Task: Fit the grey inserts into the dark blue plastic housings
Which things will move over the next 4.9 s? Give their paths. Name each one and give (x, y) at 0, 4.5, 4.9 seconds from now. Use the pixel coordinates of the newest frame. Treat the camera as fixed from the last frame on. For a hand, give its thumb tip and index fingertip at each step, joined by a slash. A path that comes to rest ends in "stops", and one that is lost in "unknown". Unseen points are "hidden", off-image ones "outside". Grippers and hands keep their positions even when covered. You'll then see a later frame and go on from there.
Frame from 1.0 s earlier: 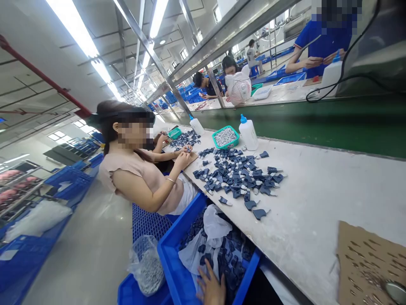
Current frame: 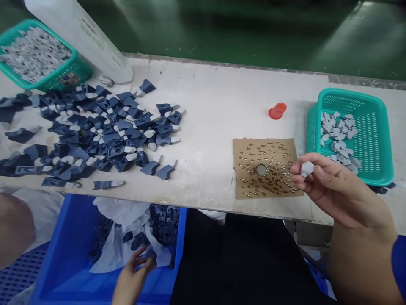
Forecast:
small grey insert: (307, 169) (326, 169) (309, 170)
right hand: (309, 169)/(299, 161) (327, 167)/(323, 167) (311, 173)/(305, 167)

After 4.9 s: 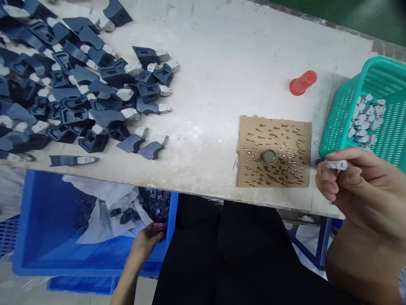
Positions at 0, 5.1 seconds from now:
left hand: (164, 231)/(162, 226) (246, 183)/(245, 170)

